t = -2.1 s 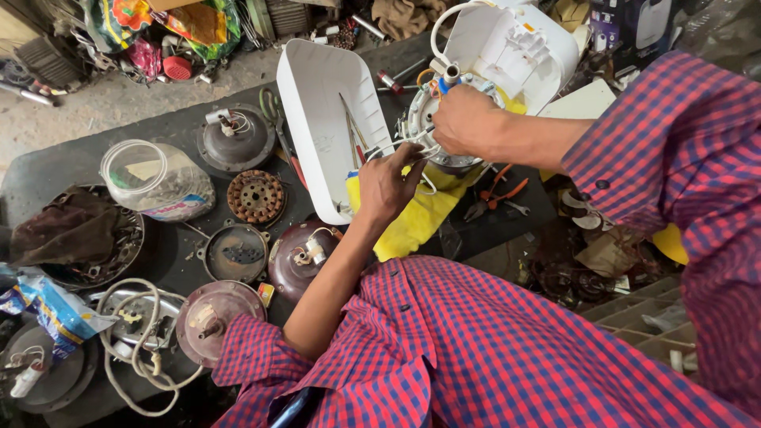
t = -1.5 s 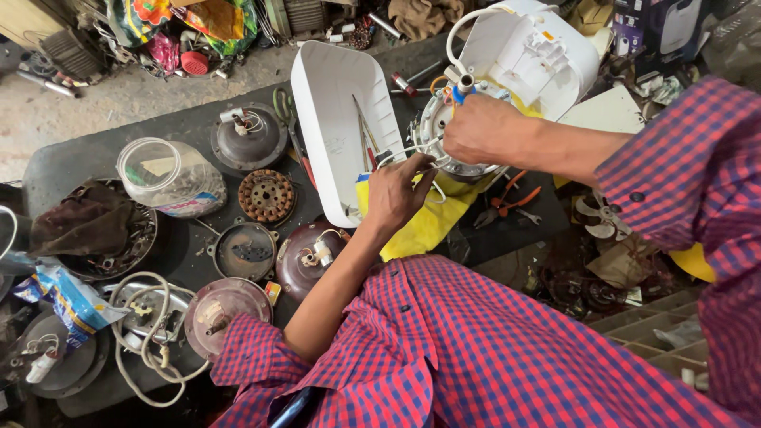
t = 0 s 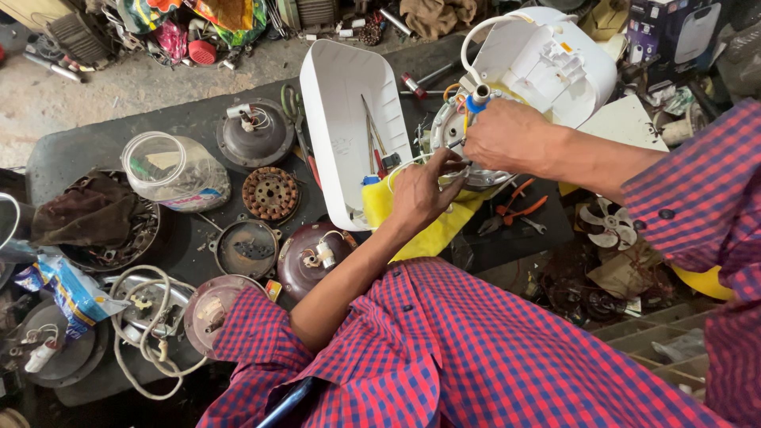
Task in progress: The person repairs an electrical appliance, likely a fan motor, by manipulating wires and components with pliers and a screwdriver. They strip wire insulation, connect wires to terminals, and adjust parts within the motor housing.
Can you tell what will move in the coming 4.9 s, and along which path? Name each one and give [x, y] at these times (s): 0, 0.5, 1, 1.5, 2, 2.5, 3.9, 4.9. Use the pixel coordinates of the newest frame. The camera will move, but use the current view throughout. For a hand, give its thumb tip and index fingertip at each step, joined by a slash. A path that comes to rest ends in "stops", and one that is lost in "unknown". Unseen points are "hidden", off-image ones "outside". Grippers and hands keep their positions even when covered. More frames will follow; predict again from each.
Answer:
thin white wire harness: [416, 159] [411, 164] [409, 166] [414, 176] [442, 213] stops
left hand: [464, 178]/[455, 162] [463, 181]/[453, 163] [463, 182]/[453, 165] [461, 185]/[454, 167] [462, 189]/[454, 170] [462, 191]/[454, 170] [461, 189]/[456, 170] [449, 192]/[452, 190]
right hand: [485, 152]/[499, 149] [484, 153]/[494, 151] [485, 155]/[494, 152] [487, 157]/[496, 154] [481, 157]/[488, 154] [482, 159]/[477, 154] [477, 138]/[466, 138] [551, 155]/[560, 143]

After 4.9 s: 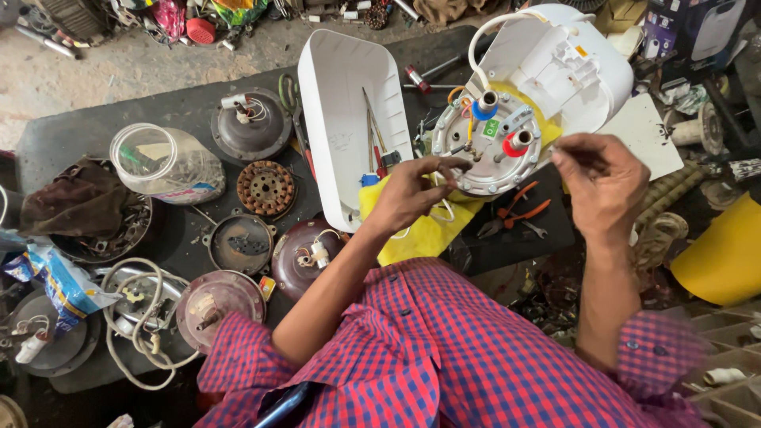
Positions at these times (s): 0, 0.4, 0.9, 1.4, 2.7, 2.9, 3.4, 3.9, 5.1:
thin white wire harness: [440, 204] [410, 191] [394, 194] [392, 197] [395, 197] [395, 197] [395, 196] [397, 190] [387, 186]
left hand: [450, 187]/[453, 185] [396, 202]/[411, 173] [353, 197]/[347, 196] [339, 201]/[333, 200] [350, 191]/[344, 190] [352, 191]/[346, 188] [356, 186]/[350, 182] [359, 154]/[359, 147] [464, 150]/[447, 104]
right hand: [555, 151]/[565, 139] [495, 166]/[494, 158] [481, 153]/[475, 156] [484, 151]/[481, 156] [476, 166]/[486, 150] [487, 154]/[489, 147] [477, 162]/[487, 145] [487, 148]/[487, 137] [530, 212]/[518, 191]

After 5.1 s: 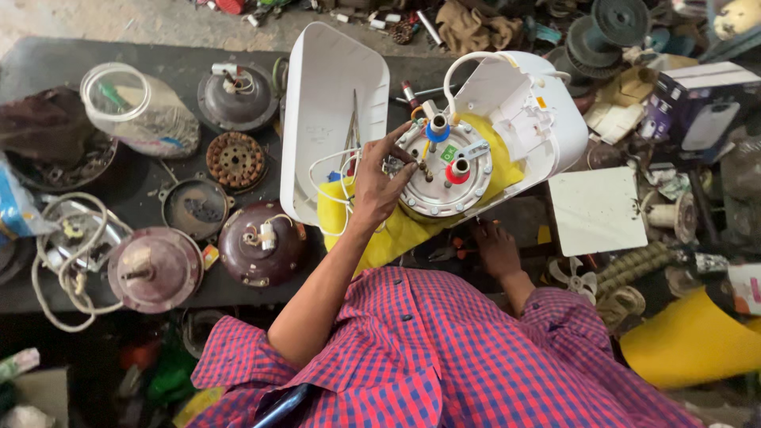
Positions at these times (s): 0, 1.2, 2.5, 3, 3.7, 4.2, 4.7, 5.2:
orange-handled pliers: [459, 248] [461, 246] [444, 110] [419, 123] [420, 133] [422, 136] [424, 132] [424, 138]
left hand: [415, 171]/[408, 124] [408, 172]/[389, 121] [422, 163]/[396, 109] [422, 179]/[392, 131] [427, 176]/[404, 131] [428, 175]/[406, 131] stops
right hand: [478, 251]/[473, 227] [483, 236]/[482, 227] [515, 14]/[487, 15] [465, 82]/[428, 32] [448, 91]/[412, 79] [438, 91]/[407, 85] [449, 81]/[411, 68] [449, 105]/[411, 84]

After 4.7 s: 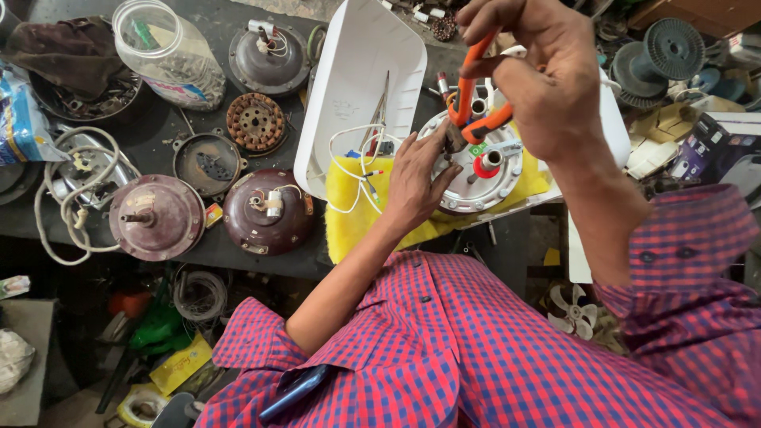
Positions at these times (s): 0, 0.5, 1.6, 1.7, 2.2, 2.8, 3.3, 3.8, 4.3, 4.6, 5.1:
left hand: [459, 170]/[445, 119] [460, 168]/[449, 117] [457, 174]/[418, 107] [457, 176]/[420, 108] [457, 173]/[416, 109] [460, 172]/[450, 118] [461, 172]/[452, 116] [461, 172]/[453, 116] [461, 172]/[452, 118] [460, 171]/[441, 115] [460, 173]/[439, 118]
right hand: [514, 66]/[480, 43] [510, 90]/[478, 60] [503, 51]/[475, 28] [509, 56]/[479, 40] [532, 53]/[519, 52] [504, 81]/[473, 32] [519, 81]/[477, 12] [515, 87]/[477, 21] [505, 97]/[469, 50] [500, 92]/[470, 49] [519, 87]/[501, 83]

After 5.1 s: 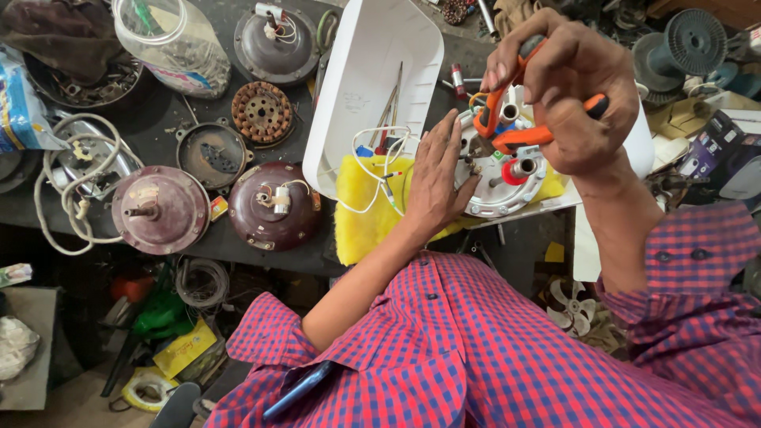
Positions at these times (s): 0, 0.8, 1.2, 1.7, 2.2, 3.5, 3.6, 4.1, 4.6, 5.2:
orange-handled pliers: [502, 127] [545, 106] [566, 112] [528, 122] [509, 127] [497, 128] [496, 130] [497, 134] stops
left hand: [475, 177]/[458, 120] [472, 177]/[452, 108] [485, 146]/[467, 85] [481, 145]/[468, 88] [481, 142]/[467, 88] [486, 142]/[469, 94] [486, 148]/[474, 91] [484, 147]/[473, 93] [481, 147]/[462, 90] [478, 152]/[473, 104]
right hand: [555, 100]/[537, 97] [655, 60]/outside [667, 94]/[665, 21] [592, 94]/[558, 33] [570, 106]/[519, 62] [548, 115]/[480, 77] [553, 119]/[482, 85] [546, 120]/[489, 93] [545, 128]/[486, 96] [539, 127]/[481, 102]

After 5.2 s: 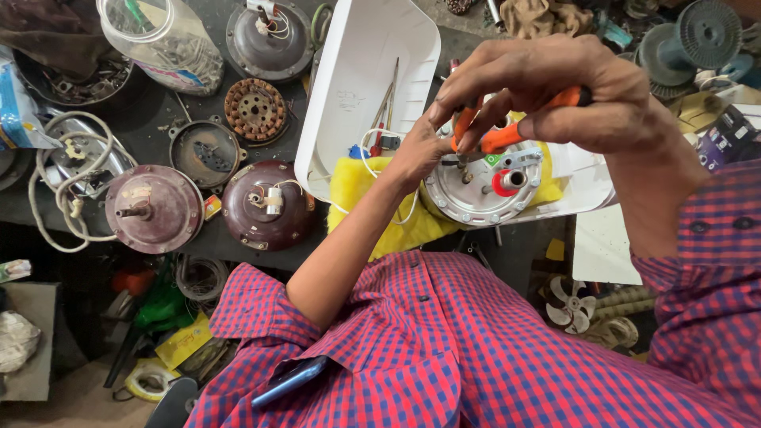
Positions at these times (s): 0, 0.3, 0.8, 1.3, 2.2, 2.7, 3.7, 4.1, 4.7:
left hand: [473, 146]/[470, 95] [471, 133]/[471, 90] [464, 136]/[466, 88] [448, 131]/[454, 99] [462, 152]/[464, 116] [463, 145]/[453, 77] [470, 144]/[451, 75] [468, 137]/[456, 72] [463, 138]/[454, 73]
right hand: [526, 126]/[466, 99] [526, 141]/[469, 120] [531, 138]/[468, 116] [498, 129]/[448, 128] [485, 144]/[440, 153] [530, 122]/[478, 101] [533, 113]/[501, 119] [518, 101]/[502, 122] [516, 114]/[486, 120]

